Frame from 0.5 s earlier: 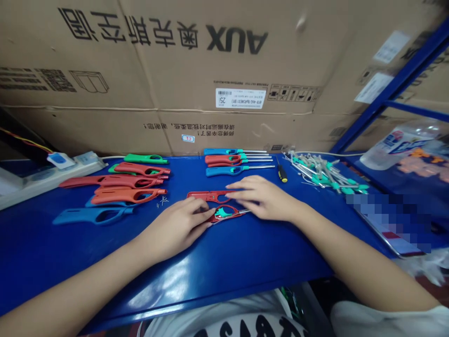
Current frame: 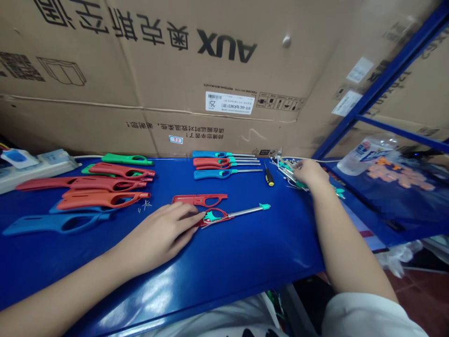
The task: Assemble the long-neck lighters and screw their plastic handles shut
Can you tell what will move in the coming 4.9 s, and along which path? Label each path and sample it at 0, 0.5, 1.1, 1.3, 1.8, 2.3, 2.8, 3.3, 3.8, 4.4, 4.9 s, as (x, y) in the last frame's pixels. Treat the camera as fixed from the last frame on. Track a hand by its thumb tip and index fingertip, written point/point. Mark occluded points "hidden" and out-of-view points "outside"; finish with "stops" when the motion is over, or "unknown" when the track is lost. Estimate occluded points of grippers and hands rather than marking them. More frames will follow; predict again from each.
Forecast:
red long-neck lighter body: (213, 217) (214, 217) (211, 222) (211, 222) (208, 222) (207, 223) stops
small white lighter valve part: hidden hidden (203, 216) (201, 219) (192, 207) (194, 215) (200, 221) (202, 224) stops
left hand: (193, 227)/(208, 218) (193, 229)/(210, 219) (204, 221)/(211, 219) (203, 222)/(206, 219) (195, 203)/(191, 214) (196, 206)/(202, 217) (202, 215)/(207, 220) (204, 219)/(207, 227) (204, 221)/(206, 227) (204, 222)/(206, 223) (204, 223)/(206, 223)
right hand: (292, 167)/(291, 169) (286, 172)/(289, 173) (196, 236)/(206, 229) (203, 234)/(203, 230) (214, 226)/(214, 228) (211, 220)/(217, 219) (211, 223)/(212, 225) (209, 224)/(211, 229) (209, 226)/(210, 229) stops

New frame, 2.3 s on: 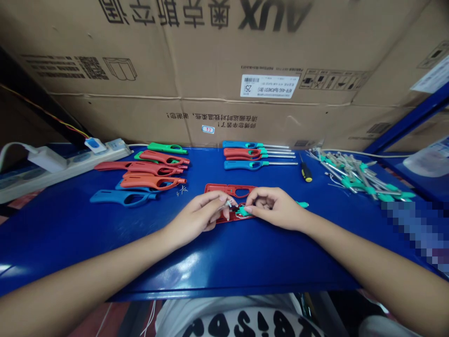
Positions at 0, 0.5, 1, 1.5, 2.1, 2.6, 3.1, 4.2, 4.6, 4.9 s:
small white lighter valve part: (229, 203) (234, 210) stops
left hand: (232, 195)/(235, 206) (238, 204)/(240, 210) (239, 209)/(240, 216) (239, 211)/(239, 216) (238, 211)/(239, 212) (239, 212)/(239, 212) (239, 213)/(239, 211) (237, 211)/(239, 208) stops
right hand: (244, 210)/(249, 210) (245, 214)/(245, 215) (244, 214)/(244, 219) (243, 216)/(243, 218) (244, 216)/(239, 219) (244, 213)/(240, 218) (243, 212)/(240, 217) (240, 212)/(241, 219) (240, 212)/(241, 219) (240, 210)/(243, 216)

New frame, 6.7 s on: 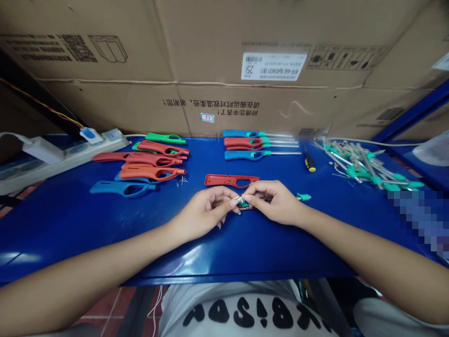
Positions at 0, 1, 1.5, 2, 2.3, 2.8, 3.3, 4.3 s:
left hand: (241, 201)/(241, 203) (241, 203)/(242, 202) (241, 202)/(242, 204) (231, 201)/(234, 197) (231, 203)/(229, 203) (229, 208)/(228, 209) stops
right hand: (242, 199)/(245, 204) (243, 198)/(246, 201) (242, 202)/(246, 203) (248, 185)/(247, 189) (248, 195)/(243, 193) (248, 196)/(242, 196) (248, 206)/(233, 202) (249, 216)/(234, 208)

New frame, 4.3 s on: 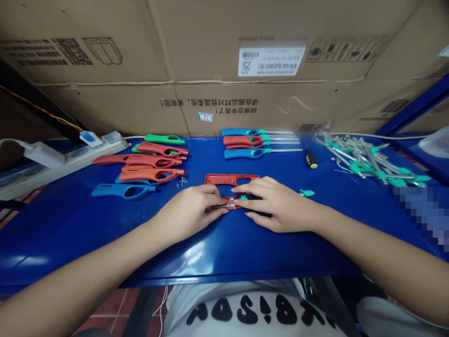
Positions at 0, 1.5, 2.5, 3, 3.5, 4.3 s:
left hand: (228, 210)/(230, 208) (228, 208)/(230, 206) (230, 213)/(249, 205) stops
right hand: (249, 215)/(234, 207) (245, 216)/(238, 208) (258, 202)/(258, 205) (259, 201)/(257, 203) (260, 201)/(258, 203) (257, 203)/(257, 205)

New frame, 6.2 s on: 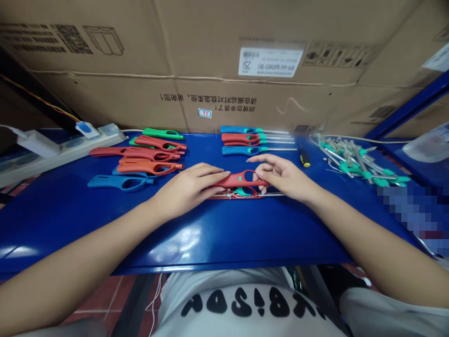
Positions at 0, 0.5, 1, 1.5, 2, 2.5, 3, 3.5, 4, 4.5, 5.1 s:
red long-neck lighter body: (243, 194) (242, 192) (242, 193) (241, 193) (240, 191) (241, 191) (238, 196) (241, 184) (234, 180) (231, 178) (235, 186)
red handle cover half: (235, 180) (234, 190) (233, 191) (232, 191) (231, 189) (232, 189) (229, 198) (231, 185) (225, 181) (223, 179) (227, 186)
left hand: (221, 188)/(232, 176) (219, 200)/(226, 191) (217, 200)/(224, 191) (218, 199)/(224, 191) (225, 197)/(226, 195) (228, 202)/(227, 187) (228, 208)/(218, 204) (226, 197)/(221, 190) (222, 189)/(222, 184) (221, 187)/(219, 184) (227, 195)/(229, 186)
right hand: (256, 172)/(249, 162) (246, 198)/(240, 185) (246, 199)/(239, 187) (244, 201)/(239, 187) (245, 195)/(250, 193) (249, 186)/(255, 194) (244, 198)/(239, 198) (255, 184)/(252, 181) (254, 182)/(249, 166) (268, 171)/(268, 171) (250, 189)/(250, 183)

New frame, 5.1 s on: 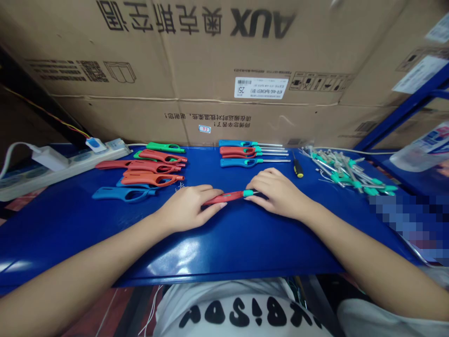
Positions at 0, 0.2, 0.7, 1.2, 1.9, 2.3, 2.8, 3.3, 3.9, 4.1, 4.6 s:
red long-neck lighter body: (232, 197) (232, 198) (234, 202) (232, 197) (235, 199) (236, 200) (248, 207) (242, 208) (250, 204) stops
red handle cover half: (224, 197) (224, 198) (225, 203) (224, 198) (227, 199) (228, 200) (240, 207) (236, 209) (242, 205) stops
black and yellow screwdriver: (297, 168) (297, 168) (297, 168) (297, 168) (297, 162) (275, 167) (229, 177) (210, 182) (256, 169) (267, 167) (259, 174)
small screw: hidden hidden hidden hidden hidden hidden hidden (174, 190) (218, 180) (230, 182) (227, 193)
left hand: (225, 205)/(226, 196) (227, 206)/(225, 207) (227, 211)/(221, 216) (227, 206)/(226, 204) (218, 205)/(224, 194) (216, 206)/(221, 196) (223, 221)/(232, 207) (224, 223)/(232, 212) (230, 219)/(238, 206) (230, 209)/(240, 205) (224, 192)/(231, 197)
right hand: (246, 200)/(246, 193) (247, 198)/(246, 195) (248, 199)/(247, 200) (245, 197)/(244, 194) (293, 165)/(290, 154) unknown

